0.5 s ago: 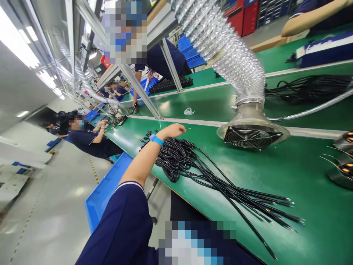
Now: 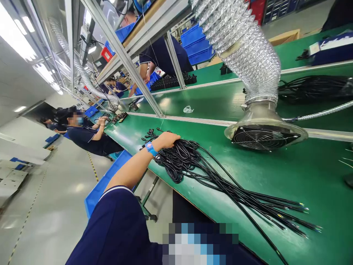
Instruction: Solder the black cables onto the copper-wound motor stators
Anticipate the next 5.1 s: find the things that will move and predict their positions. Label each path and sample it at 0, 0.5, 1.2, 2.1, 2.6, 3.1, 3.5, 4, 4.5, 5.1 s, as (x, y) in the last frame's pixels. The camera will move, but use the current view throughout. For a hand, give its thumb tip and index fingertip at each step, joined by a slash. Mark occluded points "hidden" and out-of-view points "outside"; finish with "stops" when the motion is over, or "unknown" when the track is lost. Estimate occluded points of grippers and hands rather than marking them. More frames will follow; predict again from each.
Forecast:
soldering iron: hidden (282, 211) (240, 208) (241, 190) (268, 193) (300, 195) (332, 198) (285, 195) (291, 194) (295, 195)
copper-wound motor stator: outside outside outside outside outside outside (313, 180) (266, 187) (271, 186) (276, 185)
bundle of black cables: (179, 157) (181, 155) (179, 163) (175, 161) (173, 157) (173, 157) (170, 153) stops
silver solder wire: (162, 124) (163, 126) (165, 129) (166, 125) (198, 130) (199, 137) (200, 125) (199, 122) (207, 124) (209, 125)
left hand: (173, 145)/(178, 141) (186, 130)/(189, 127) (178, 144)/(181, 143) (175, 136)/(180, 135) (206, 187)/(207, 184) (237, 202)/(234, 198) (249, 160)/(247, 169) (251, 174)/(242, 177) (263, 181)/(250, 179) (259, 185)/(251, 186)

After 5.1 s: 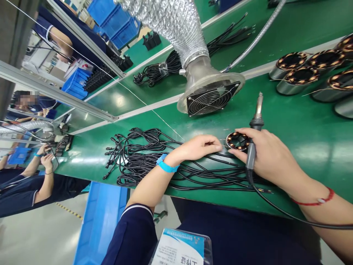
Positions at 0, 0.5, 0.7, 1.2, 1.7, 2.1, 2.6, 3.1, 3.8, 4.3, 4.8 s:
soldering iron: (253, 141) (283, 138) (301, 145) (293, 146) (275, 150) (272, 150) (302, 151) (282, 161) (277, 161) stops
silver solder wire: (154, 112) (166, 103) (157, 122) (155, 121) (153, 120) (152, 119) (152, 118) (155, 123) stops
left hand: (226, 149)/(220, 152) (226, 157)/(224, 157) (229, 154)/(225, 152) (230, 154)/(220, 150) (228, 137)/(224, 154) (235, 149)/(226, 164) (226, 136)/(223, 140) (221, 132)/(221, 136) (222, 131)/(220, 136) (222, 131)/(220, 136) (220, 130)/(220, 132)
right hand: (230, 149)/(235, 132) (254, 142)/(258, 119) (264, 143)/(273, 123) (249, 143)/(266, 122) (237, 147)/(247, 125) (236, 150)/(249, 128) (256, 138)/(264, 115) (263, 154)/(266, 151) (256, 153)/(261, 151) (253, 153)/(260, 150) (244, 147)/(247, 127)

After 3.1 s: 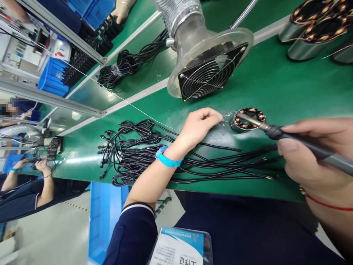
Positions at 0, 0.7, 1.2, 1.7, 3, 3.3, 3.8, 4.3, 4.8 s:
soldering iron: (303, 144) (294, 144) (295, 143) (295, 142) (307, 169) (303, 164) (303, 164) (296, 155) (262, 135)
silver solder wire: (143, 113) (147, 114) (146, 114) (144, 114) (146, 119) (148, 120) (150, 120) (148, 120) (145, 116)
left hand: (222, 116)/(222, 121) (223, 115)/(221, 120) (223, 114)/(221, 120) (221, 114)/(220, 116) (224, 127)/(220, 133) (226, 127)/(219, 133) (226, 126)/(219, 133) (226, 126)/(219, 132) (225, 124)/(224, 128)
right hand: (277, 137)/(280, 132) (267, 136)/(272, 133) (263, 138)/(272, 132) (253, 130)/(257, 105) (275, 155)/(276, 151) (272, 154)/(273, 150) (274, 154)/(274, 151) (259, 146)/(275, 123) (237, 132)/(240, 109)

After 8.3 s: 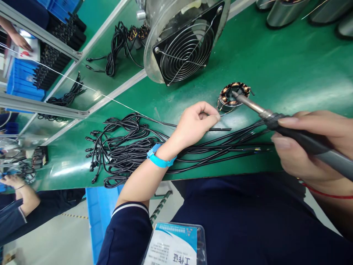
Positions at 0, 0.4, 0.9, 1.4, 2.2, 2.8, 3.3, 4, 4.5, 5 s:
soldering iron: hidden (295, 103) (253, 104) (247, 99) (245, 103) (251, 101) (274, 87) (271, 91) outside (274, 98)
copper-wound motor stator: (234, 96) (232, 96) (226, 98) (231, 104) (232, 108) (233, 104) (183, 101) (141, 86) stops
copper-wound motor stator: (346, 26) (346, 26) (346, 26) (346, 26) (346, 26) (346, 26) (346, 26) outside outside (220, 110)
black cable: (164, 124) (165, 124) (163, 124) (157, 121) (158, 121) (158, 120) (163, 122) (158, 111) stops
silver solder wire: (132, 110) (131, 110) (127, 107) (125, 112) (124, 114) (125, 107) (109, 112) (98, 103) (119, 86) (107, 104)
left hand: (219, 117)/(214, 118) (218, 117)/(214, 117) (218, 114)/(212, 115) (206, 105)/(201, 111) (210, 105)/(204, 111) (214, 104)/(217, 113) (161, 90)/(166, 95) (140, 102)/(144, 105) (224, 125)/(213, 136) (192, 97)/(190, 103)

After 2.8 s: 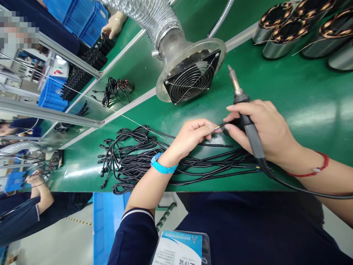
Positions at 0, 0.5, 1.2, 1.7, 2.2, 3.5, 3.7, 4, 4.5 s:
soldering iron: (248, 125) (267, 115) (264, 119) outside (269, 124) (236, 130) (236, 131) (241, 126) (238, 128)
copper-wound motor stator: (233, 124) (188, 118) (152, 104) stops
copper-wound motor stator: (342, 57) (342, 57) outside outside (222, 130) (220, 129) (219, 130) (224, 125) (222, 126)
black cable: (165, 135) (170, 136) (165, 125) stops
silver solder wire: (139, 124) (124, 126) (115, 118) (134, 106) (123, 120) (129, 113) (130, 111) (132, 112) (134, 114)
left hand: (216, 125)/(219, 132) (169, 108)/(173, 113) (150, 117)/(154, 120) (226, 143)/(215, 152) (197, 116)/(195, 121) (209, 125)/(206, 135) (210, 119)/(210, 130) (217, 138)/(207, 139) (215, 134)/(214, 140)
right hand: (226, 125)/(225, 110) (238, 114)/(241, 96) (240, 117)/(234, 105) outside (249, 124)/(239, 120) (217, 137)/(215, 118) (219, 137)/(215, 118) (222, 133)/(220, 111) (222, 134)/(216, 112)

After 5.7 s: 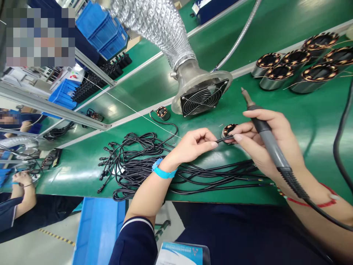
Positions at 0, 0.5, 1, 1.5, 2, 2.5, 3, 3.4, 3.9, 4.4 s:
soldering iron: (266, 136) (260, 140) (255, 145) (262, 140) (262, 148) (260, 149) (260, 149) (261, 144) (256, 141) (244, 131)
black cable: (217, 142) (213, 149) (214, 152) (208, 143) (210, 140) stops
silver solder wire: (149, 120) (152, 117) (150, 126) (148, 126) (149, 128) (151, 129) (151, 129) stops
left hand: (224, 144)/(213, 145) (218, 134)/(218, 149) (224, 144)/(222, 151) (213, 137)/(211, 140) (211, 136)/(209, 139) stops
right hand: (232, 137)/(244, 117) (227, 139)/(235, 121) (225, 145)/(234, 126) (240, 133)/(243, 114) (251, 145)/(245, 140) (250, 144)/(245, 141) (249, 146)/(243, 140) (252, 143)/(248, 136) (231, 134)/(227, 116) (221, 140)/(227, 119)

